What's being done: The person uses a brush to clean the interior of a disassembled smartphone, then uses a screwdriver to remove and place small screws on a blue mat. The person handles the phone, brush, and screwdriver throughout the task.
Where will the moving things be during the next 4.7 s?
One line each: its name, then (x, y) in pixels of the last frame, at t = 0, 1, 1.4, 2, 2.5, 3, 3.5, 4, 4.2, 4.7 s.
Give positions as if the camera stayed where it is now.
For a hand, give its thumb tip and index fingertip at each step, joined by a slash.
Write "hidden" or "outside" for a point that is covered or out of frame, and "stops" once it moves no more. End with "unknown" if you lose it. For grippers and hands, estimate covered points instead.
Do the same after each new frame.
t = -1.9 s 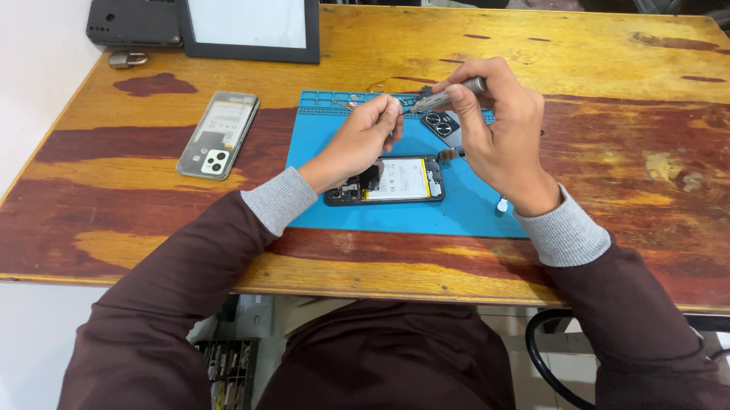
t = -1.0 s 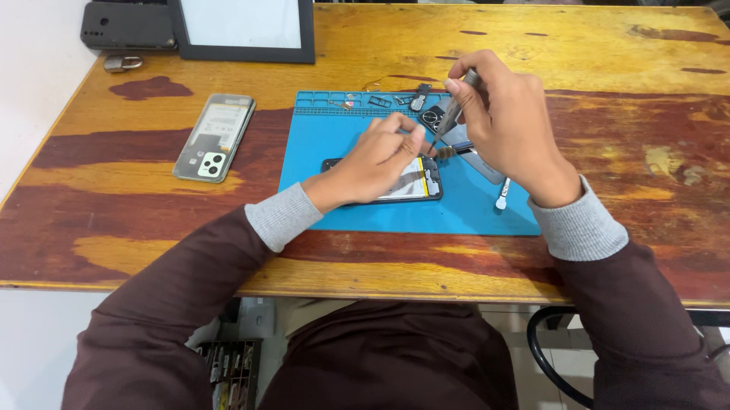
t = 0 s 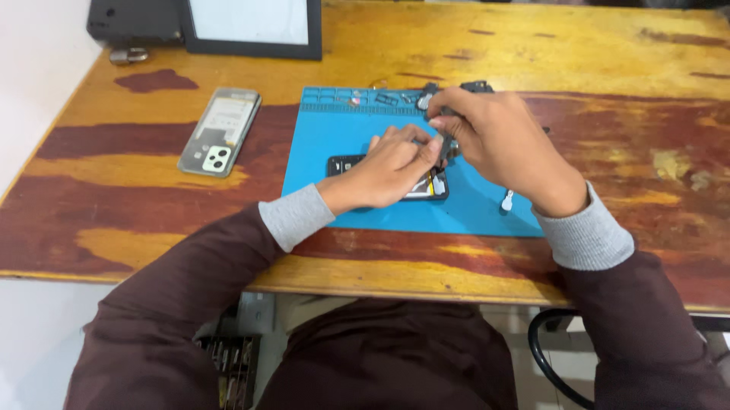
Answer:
gray precision screwdriver: (447, 134) (457, 130) (457, 130) (456, 131) (454, 131) (468, 87) (458, 95) stops
left hand: (436, 149)/(437, 173) (360, 89)/(363, 87) (369, 118)/(368, 114) (370, 119)/(365, 119) (370, 100)/(365, 102) (402, 101)/(402, 121) (406, 105)/(410, 123) stops
right hand: (434, 116)/(433, 104) (447, 112)/(455, 119) (445, 114)/(452, 121) (441, 115)/(446, 117) (447, 106)/(452, 105) (482, 64)/(483, 61) (462, 77)/(472, 76) stops

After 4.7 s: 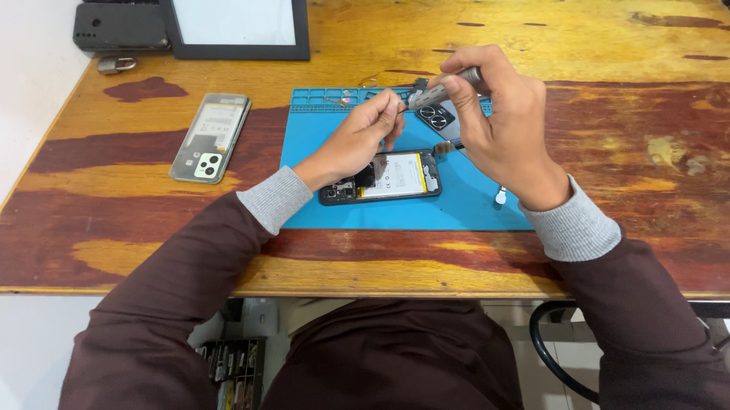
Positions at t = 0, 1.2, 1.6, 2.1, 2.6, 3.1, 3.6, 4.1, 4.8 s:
gray precision screwdriver: (440, 91) (441, 125) (437, 129) (435, 134) (447, 113) (451, 101) (472, 79) (459, 89) (454, 92)
left hand: (396, 103)/(401, 122) (423, 148)/(427, 170) (424, 147)/(427, 172) (418, 144)/(426, 162) (418, 178)/(420, 163) (422, 162)/(419, 158) (408, 135)/(413, 143) (407, 136)/(413, 141) (412, 140)/(415, 143)
right hand: (444, 72)/(454, 72) (431, 100)/(434, 86) (423, 108)/(428, 96) (423, 114)/(424, 106) (443, 87)/(447, 84) (452, 72)/(455, 68) (494, 46)/(489, 39) (476, 61)/(474, 57) (462, 65)/(467, 62)

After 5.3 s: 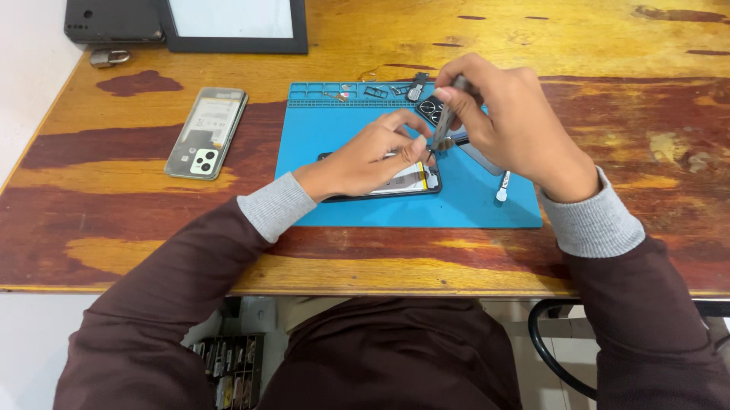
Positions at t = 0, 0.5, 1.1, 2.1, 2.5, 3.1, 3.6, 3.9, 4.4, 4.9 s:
gray precision screwdriver: (447, 116) (438, 129) (439, 133) (441, 135) (448, 122) (445, 119) (442, 118) (441, 123) (449, 121) (442, 122)
left hand: (424, 152)/(430, 167) (424, 156)/(426, 173) (402, 117)/(410, 137) (365, 110)/(361, 109) stops
right hand: (439, 91)/(444, 83) (426, 113)/(430, 99) (423, 122)/(424, 109) (429, 113)/(432, 111) (426, 136)/(443, 117) (421, 141)/(442, 114) (416, 144)/(439, 120) (427, 143)/(433, 126) (423, 136)/(451, 124) (424, 144)/(439, 118)

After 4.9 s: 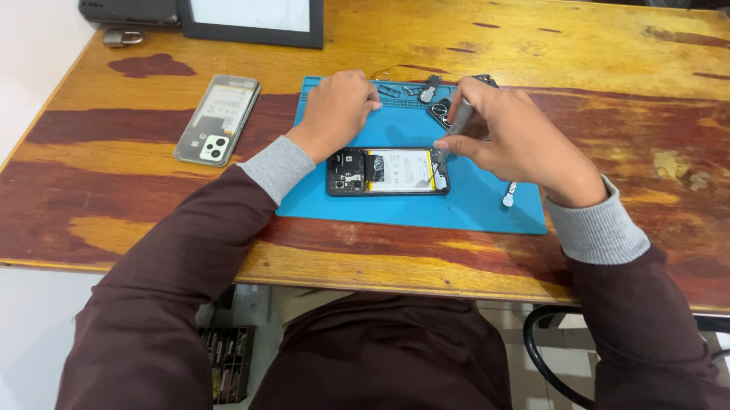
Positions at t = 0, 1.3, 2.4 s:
gray precision screwdriver: (459, 123) (479, 104) (477, 101)
left hand: (378, 105)/(373, 105) (387, 109)/(380, 106) (391, 111)/(380, 113)
right hand: (439, 144)/(455, 119) (457, 110)/(476, 96) (455, 105)/(475, 89)

